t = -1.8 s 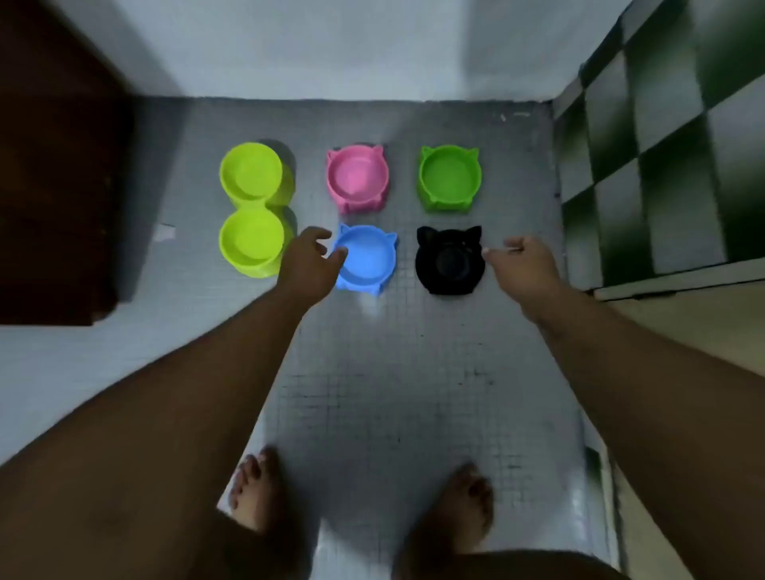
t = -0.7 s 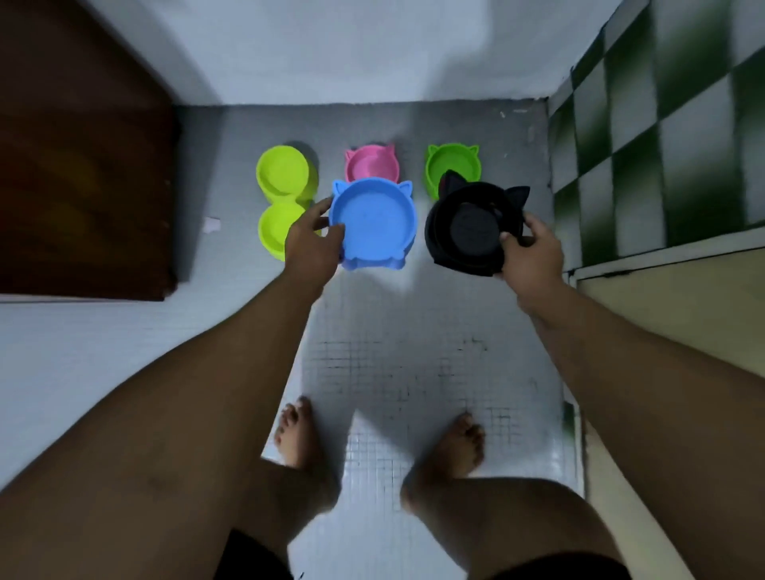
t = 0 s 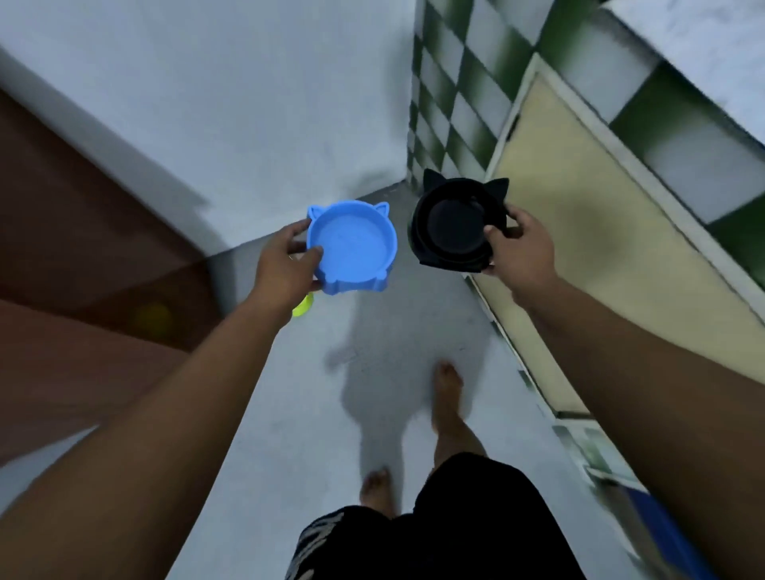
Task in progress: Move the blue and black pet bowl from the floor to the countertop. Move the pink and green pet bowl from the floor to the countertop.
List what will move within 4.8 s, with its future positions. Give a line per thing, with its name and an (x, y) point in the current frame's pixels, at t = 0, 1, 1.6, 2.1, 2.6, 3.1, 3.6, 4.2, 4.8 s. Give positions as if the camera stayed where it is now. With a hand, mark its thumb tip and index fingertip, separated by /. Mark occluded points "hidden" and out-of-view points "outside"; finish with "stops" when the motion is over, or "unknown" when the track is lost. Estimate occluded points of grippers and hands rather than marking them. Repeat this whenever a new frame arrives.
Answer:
blue cat-ear pet bowl: (353, 245) outside outside outside outside outside outside hidden hidden
black cat-ear pet bowl: (457, 224) outside outside outside outside outside hidden hidden hidden
left hand: (320, 250)/(313, 223) outside outside outside outside outside outside outside (527, 407)/(489, 362)
right hand: (487, 224)/(500, 206) outside unknown

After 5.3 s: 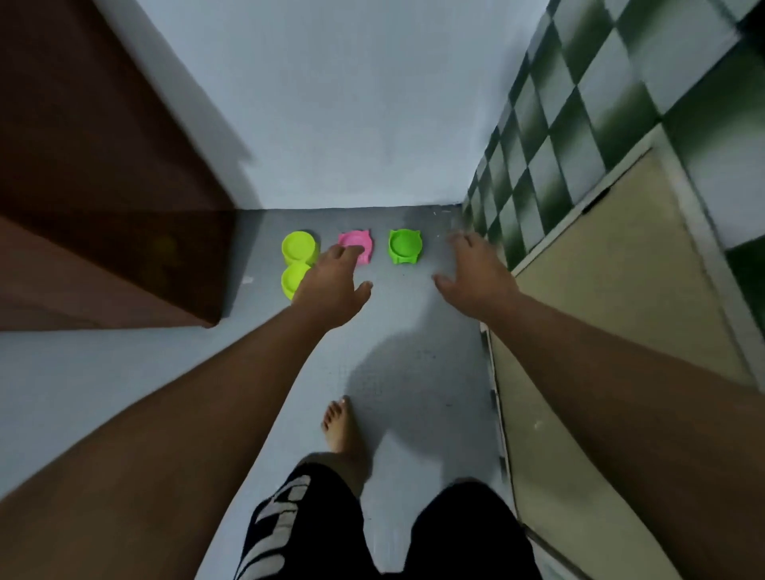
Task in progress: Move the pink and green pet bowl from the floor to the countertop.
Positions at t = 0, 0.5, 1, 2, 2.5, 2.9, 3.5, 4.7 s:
pink cat-ear pet bowl: (356, 244) (356, 244) (355, 247) (356, 245) (357, 244) (357, 243) (336, 162) hidden
green cat-ear pet bowl: (405, 245) (405, 245) (403, 245) (397, 249) (395, 247) (397, 241) (411, 161) hidden
left hand: (369, 284)/(357, 248) (366, 263)/(351, 243) (365, 263)/(335, 242) (366, 260)/(338, 240) (360, 254)/(345, 241) (358, 253)/(343, 240) (329, 187)/(307, 161) unknown
right hand: (434, 273)/(452, 237) (398, 260)/(413, 240) (394, 263)/(419, 237) (391, 267)/(413, 240) (387, 264)/(408, 240) (388, 260)/(411, 237) (393, 195)/(444, 146) unknown

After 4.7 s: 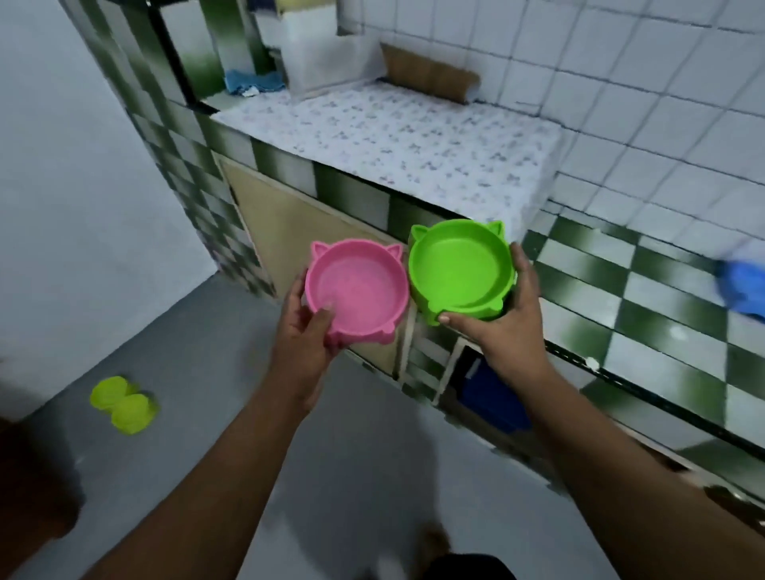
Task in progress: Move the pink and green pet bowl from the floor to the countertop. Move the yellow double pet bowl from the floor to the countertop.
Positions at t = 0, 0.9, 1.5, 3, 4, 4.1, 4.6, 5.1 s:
pink cat-ear pet bowl: (356, 289) outside outside (764, 346) stops
green cat-ear pet bowl: (460, 269) outside outside outside stops
left hand: (336, 305)/(318, 267) (761, 347)/(746, 332) (750, 337)/(737, 326) (750, 340)/(720, 319) (282, 430)/(263, 421) (246, 421)/(227, 413) (96, 373)/(79, 378) (28, 368)/(16, 377)
right hand: (439, 320)/(507, 242) outside outside outside (340, 382)/(339, 343) (306, 372)/(304, 339) (154, 316)/(148, 295) (51, 307)/(64, 293)

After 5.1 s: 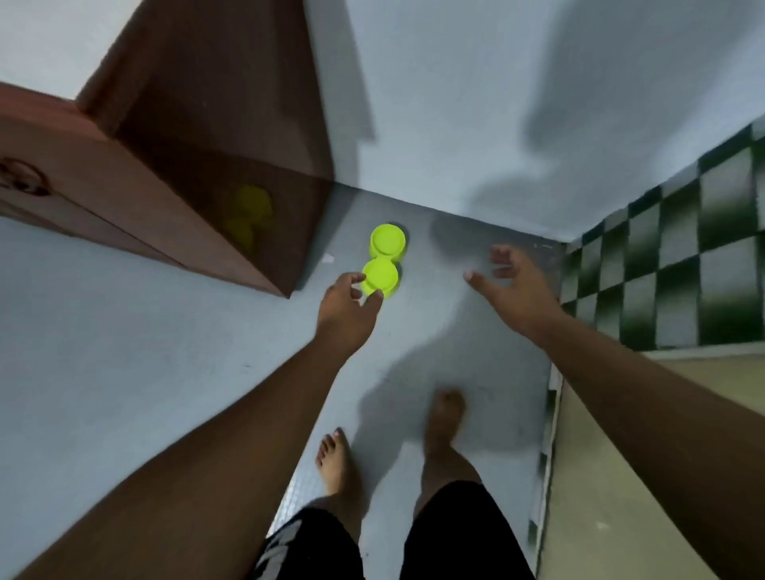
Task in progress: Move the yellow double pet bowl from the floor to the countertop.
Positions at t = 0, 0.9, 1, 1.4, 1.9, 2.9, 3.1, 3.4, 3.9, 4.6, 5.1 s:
yellow double pet bowl: (384, 259) (384, 259) (384, 259) (382, 256) (370, 210) (573, 457) outside outside hidden hidden outside
left hand: (380, 290)/(365, 278) (377, 282)/(353, 289) (378, 284)/(356, 291) (375, 273)/(360, 278) (324, 214)/(314, 211) (441, 403)/(466, 385) outside/(583, 577) outside unknown
right hand: (467, 270)/(490, 250) (390, 241)/(403, 225) (387, 239)/(399, 221) (382, 235)/(390, 227) (414, 178)/(413, 189) outside outside outside unknown

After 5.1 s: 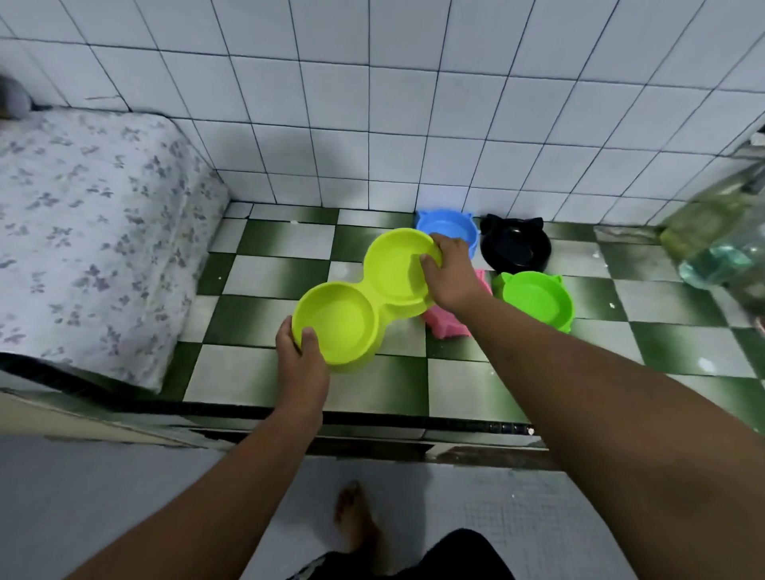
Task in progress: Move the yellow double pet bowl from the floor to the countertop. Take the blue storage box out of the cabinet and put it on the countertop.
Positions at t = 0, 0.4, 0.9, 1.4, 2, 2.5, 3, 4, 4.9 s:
yellow double pet bowl: (369, 298) (364, 274) stops
blue storage box with handle: (318, 410) (318, 410) (318, 410) (318, 410) (318, 410) (318, 410) (318, 410) (318, 392) (299, 490)
left hand: (304, 328)/(291, 315) (332, 314)/(325, 308) (356, 306)/(339, 293) (341, 280)/(303, 267) (416, 331)/(399, 294) (395, 500)/(378, 445) (309, 484)/(296, 452) (305, 423)/(272, 395) (275, 550)/(224, 507)
right hand: (424, 258)/(430, 243) (383, 223)/(389, 203) (375, 227)/(379, 204) (380, 221)/(391, 195) (455, 314)/(466, 281) (440, 511)/(440, 461) (327, 493)/(335, 457) (320, 442)/(346, 397) (321, 529)/(350, 473)

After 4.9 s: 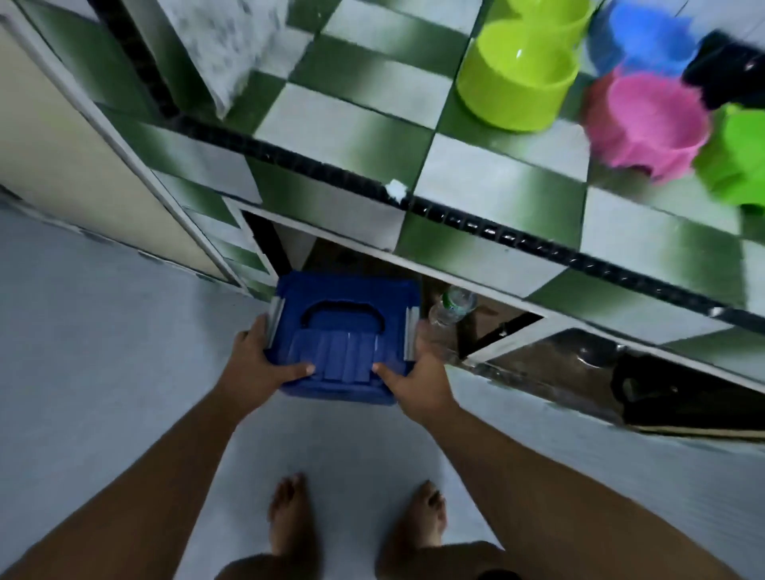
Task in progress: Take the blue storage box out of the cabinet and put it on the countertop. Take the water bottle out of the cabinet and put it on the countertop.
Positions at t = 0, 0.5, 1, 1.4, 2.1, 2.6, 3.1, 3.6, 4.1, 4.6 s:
blue storage box with handle: (343, 335) (292, 328) (319, 123) outside outside outside outside hidden hidden hidden
clear water bottle with green label: (452, 307) (452, 307) (452, 307) (452, 307) (452, 307) (452, 307) (452, 307) (452, 307) (460, 297) (457, 324)
left hand: (321, 368)/(265, 314) (153, 342)/(135, 320) (179, 198)/(179, 216) (333, 42)/(317, 58) outside (391, 35)/(369, 51) (471, 357)/(447, 367) (431, 312)/(419, 319) (456, 319)/(452, 300) (459, 344)/(450, 320)
right hand: (376, 365)/(420, 320) (379, 384)/(425, 281) outside outside outside outside (506, 386)/(509, 364) (456, 301)/(470, 307) (463, 291)/(476, 284) (466, 311)/(479, 308)

